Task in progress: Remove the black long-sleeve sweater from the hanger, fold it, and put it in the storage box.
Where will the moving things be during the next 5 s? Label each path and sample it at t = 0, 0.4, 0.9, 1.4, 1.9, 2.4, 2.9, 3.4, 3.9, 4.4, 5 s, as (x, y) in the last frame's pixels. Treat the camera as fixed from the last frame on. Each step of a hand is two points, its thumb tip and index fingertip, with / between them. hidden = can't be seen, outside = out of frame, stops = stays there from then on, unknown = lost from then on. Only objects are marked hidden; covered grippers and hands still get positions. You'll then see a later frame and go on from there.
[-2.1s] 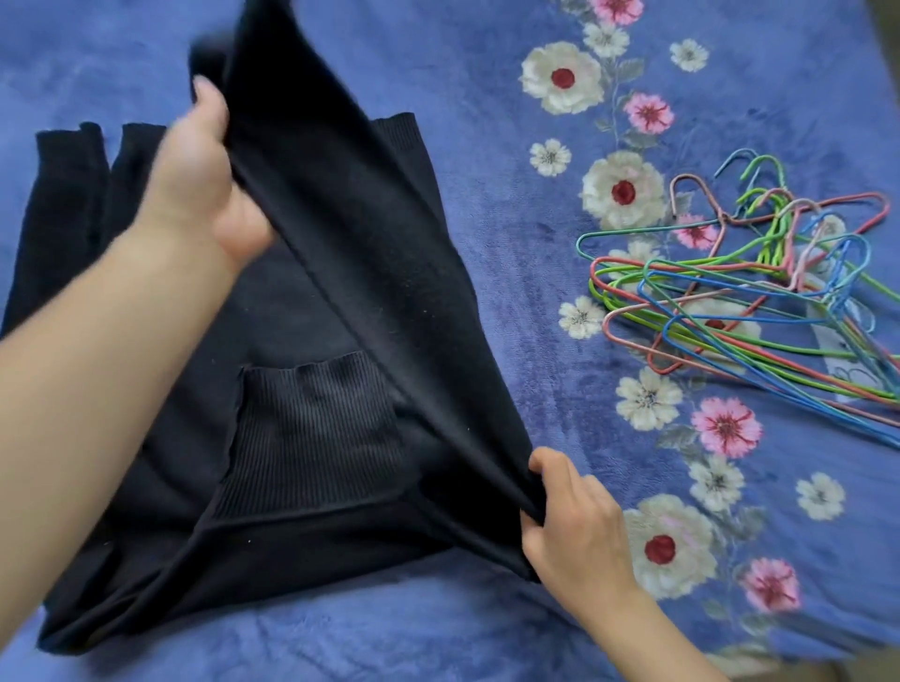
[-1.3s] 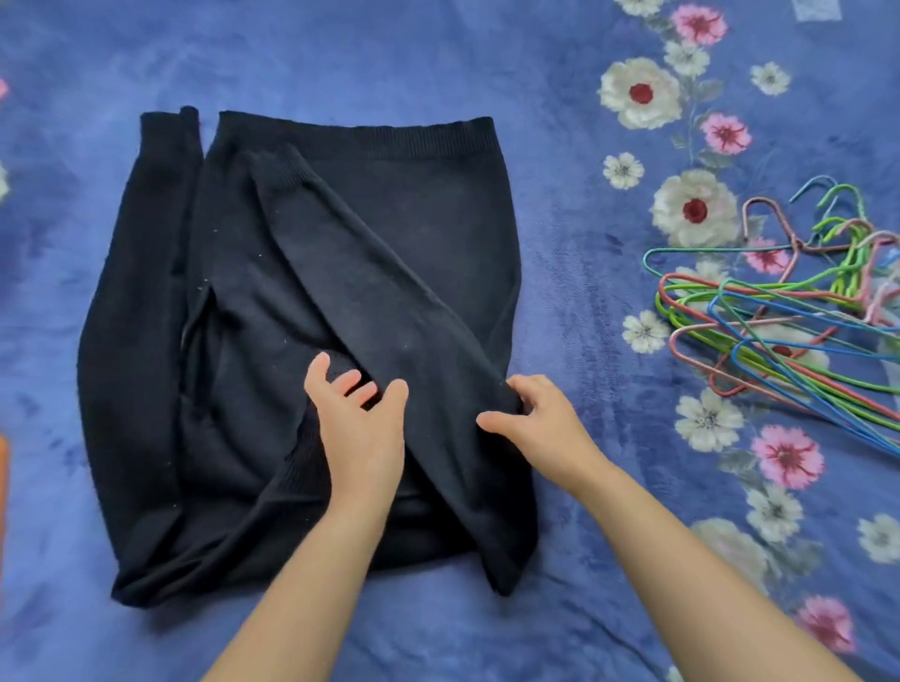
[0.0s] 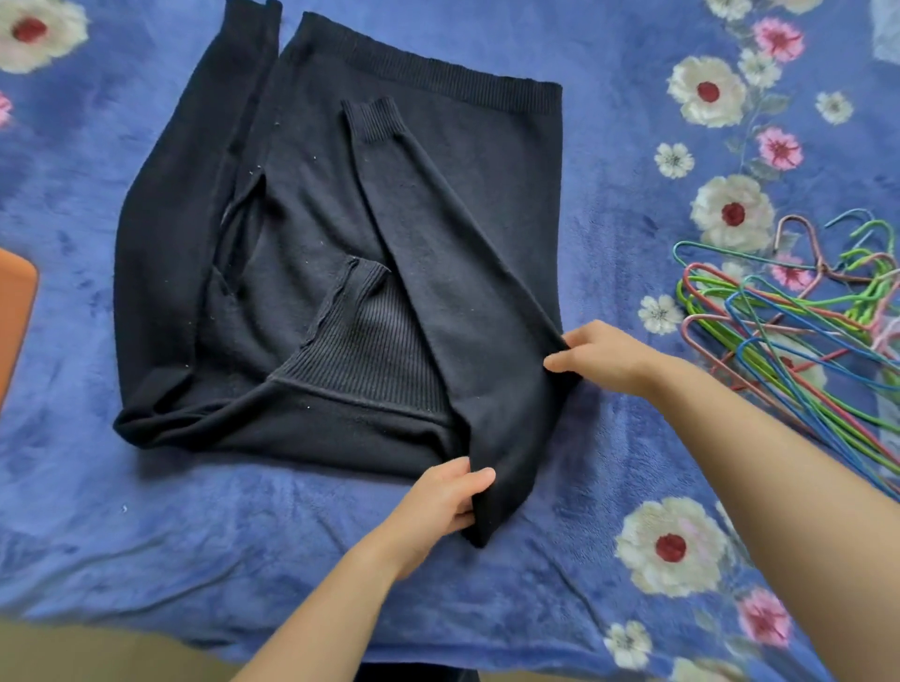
black long-sleeve sweater: (359, 274) (355, 276) (354, 275) (283, 248) (281, 222) (382, 260) (380, 277) (381, 277) (373, 347) (385, 290) (389, 228)
left hand: (503, 473)/(507, 490) (484, 466)/(489, 472) (173, 264)/(102, 240) (178, 267)/(169, 258) (277, 310)/(269, 292) (243, 316)/(228, 334) (206, 345)/(208, 386) (206, 381)/(221, 374) (160, 452)/(189, 396) (256, 294)/(235, 301) (244, 102)/(258, 110)
right hand: (544, 364)/(573, 376) (496, 282)/(510, 243) (288, 238)/(274, 207) (193, 160)/(207, 162) outside (500, 139)/(497, 125) (542, 241)/(549, 232) (494, 446)/(499, 446) (566, 476)/(556, 423) (514, 318)/(545, 322) (545, 175)/(532, 181)

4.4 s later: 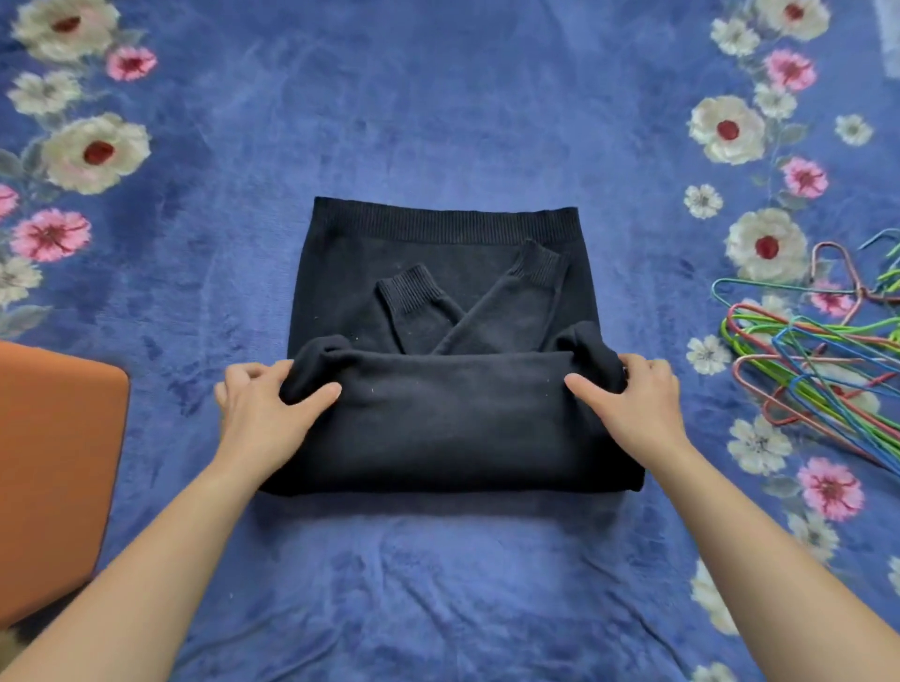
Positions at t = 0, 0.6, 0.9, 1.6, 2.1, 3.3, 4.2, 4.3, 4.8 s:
black long-sleeve sweater: (450, 366) (452, 311) (445, 305) (452, 303) (439, 307) (310, 310) (366, 345) (374, 361) (335, 362)
left hand: (333, 382)/(314, 390) (310, 211)/(323, 217) (318, 201)/(316, 219) (415, 259)/(401, 220) (574, 389)/(539, 331) (286, 381)/(267, 382) (344, 385)/(319, 352) (357, 416)/(337, 377) (229, 421)/(266, 399)
right hand: (572, 378)/(599, 376) (586, 239)/(575, 247) (567, 213)/(585, 204) (511, 261)/(523, 220) (572, 248)/(586, 254) (369, 190)/(364, 161) (399, 333)/(404, 313) (405, 345)/(406, 320) (411, 470)/(345, 420)

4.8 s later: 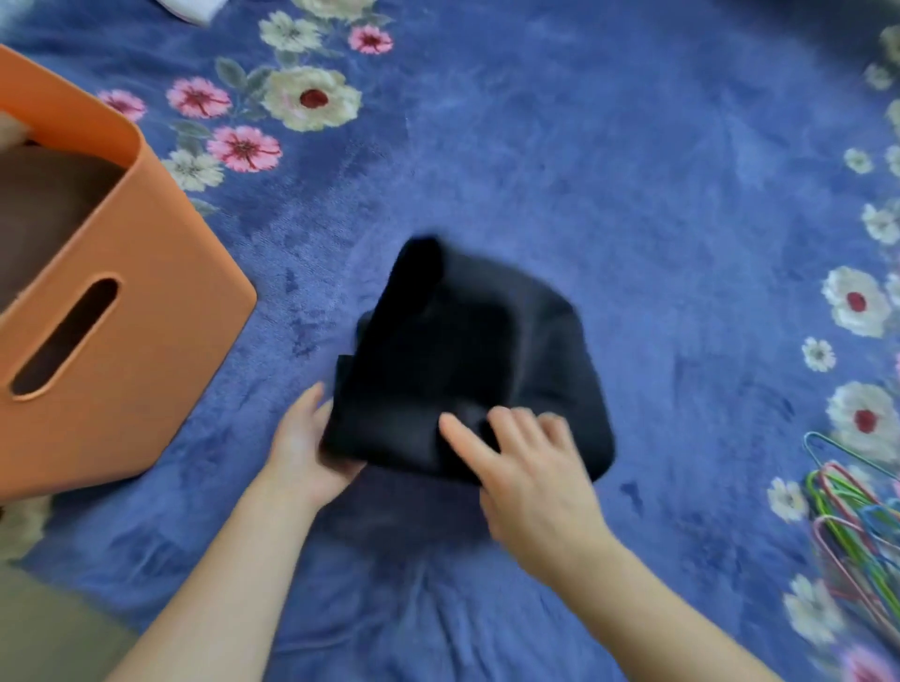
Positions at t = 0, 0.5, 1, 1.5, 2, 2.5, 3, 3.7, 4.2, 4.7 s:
black long-sleeve sweater: (471, 366) (459, 419) (465, 417) (462, 408) (462, 414) (431, 526) hidden outside outside outside
left hand: (348, 378)/(380, 372) (395, 362)/(366, 358) (395, 342)/(399, 352) (347, 292)/(336, 298) (382, 348)/(343, 334) (361, 462)/(354, 434) outside outside outside outside
right hand: (504, 498)/(462, 423) (539, 386)/(547, 406) (537, 407)/(519, 401) (558, 374)/(561, 401) (534, 407)/(530, 433) (544, 466)/(549, 437) outside outside outside outside

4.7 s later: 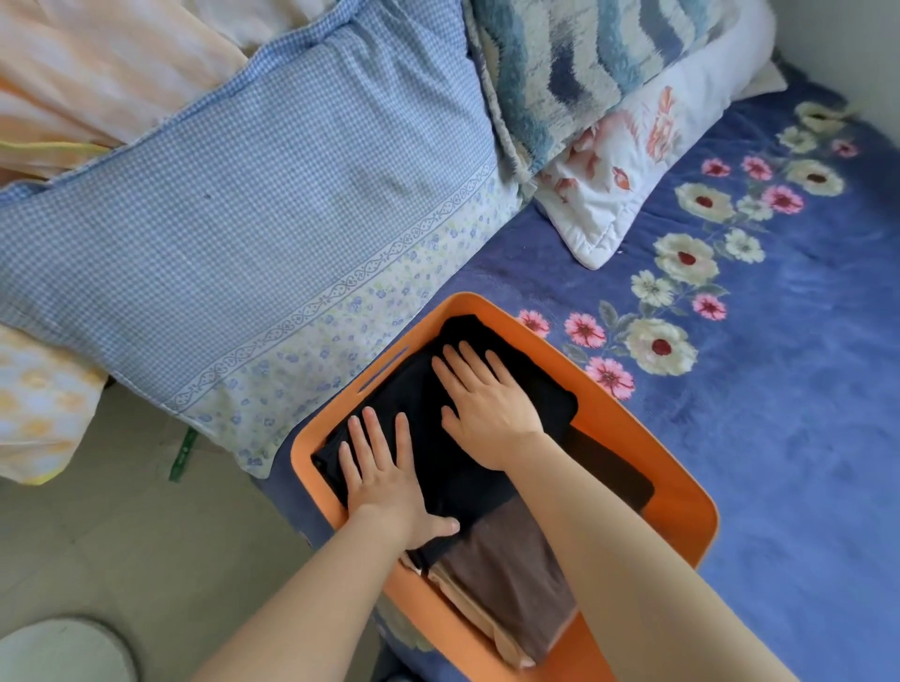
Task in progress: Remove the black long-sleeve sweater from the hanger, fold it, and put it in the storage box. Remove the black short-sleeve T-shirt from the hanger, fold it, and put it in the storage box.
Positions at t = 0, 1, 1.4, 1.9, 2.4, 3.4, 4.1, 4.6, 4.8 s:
black long-sleeve sweater: (443, 436) (680, 603) stops
left hand: (462, 515)/(390, 410) outside unknown

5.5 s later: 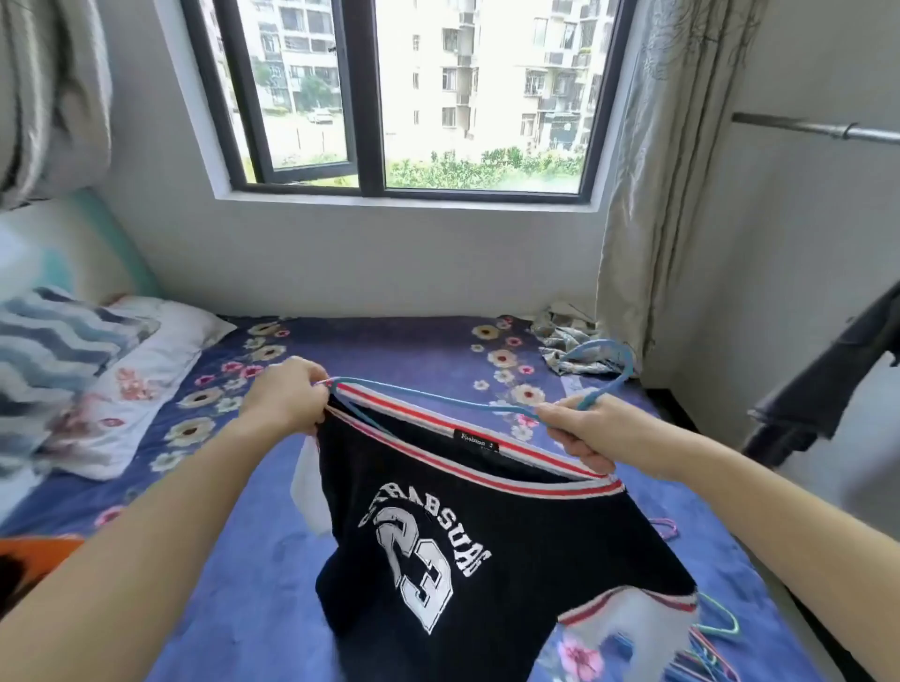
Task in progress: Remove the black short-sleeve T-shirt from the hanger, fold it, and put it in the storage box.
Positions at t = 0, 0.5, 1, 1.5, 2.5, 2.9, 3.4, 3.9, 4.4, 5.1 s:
black T-shirt with white sleeves: (457, 562) (450, 591) (466, 588) (452, 549) (352, 427) (353, 467) (378, 430) (382, 421) (388, 576) (383, 580)
blue clothes hanger: (471, 408) (681, 363) (636, 620) (624, 622) stops
left hand: (313, 388)/(332, 397) (420, 453)/(440, 451) (437, 462)/(462, 453) (429, 404)/(451, 401) (167, 342)/(194, 349) (191, 388)/(199, 371) (222, 324)/(235, 313) (218, 400)/(225, 383) outside outside
right hand: (531, 405)/(569, 435) (727, 371)/(706, 387) (649, 533)/(660, 553) (477, 447)/(467, 405) (407, 355)/(416, 349) (492, 387)/(486, 376) (517, 341)/(505, 340) (514, 399)/(499, 379) outside/(506, 668) outside

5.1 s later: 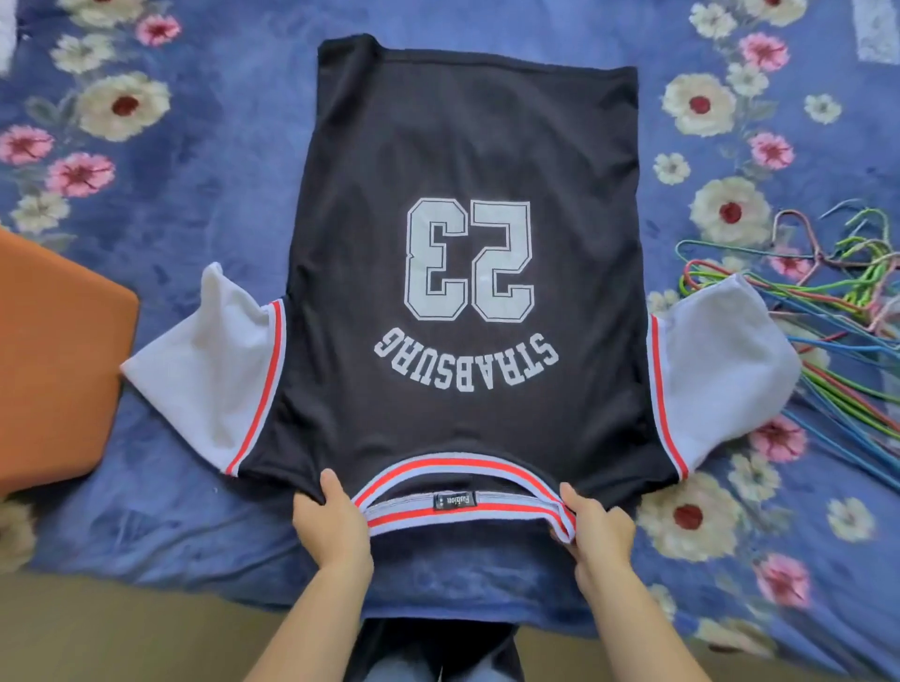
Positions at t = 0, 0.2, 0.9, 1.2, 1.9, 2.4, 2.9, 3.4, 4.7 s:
black T-shirt with white sleeves: (464, 288) (469, 326) (429, 317) (442, 318) (459, 324) (469, 324) (465, 318) (432, 323) (465, 326)
left hand: (325, 473)/(326, 483) (315, 523)/(293, 537) (633, 471)/(626, 423) (640, 483)/(638, 430) (557, 412)/(555, 385) (473, 447)/(467, 406) (184, 398)/(160, 420) (133, 420)/(124, 413) (290, 588)/(345, 502)
right hand: (551, 485)/(572, 508) (553, 552)/(568, 561) (769, 469)/(767, 464) (799, 469)/(799, 472) (628, 445)/(640, 396) (573, 443)/(580, 394) (336, 436)/(338, 381) (302, 408)/(296, 350) (616, 588)/(565, 490)

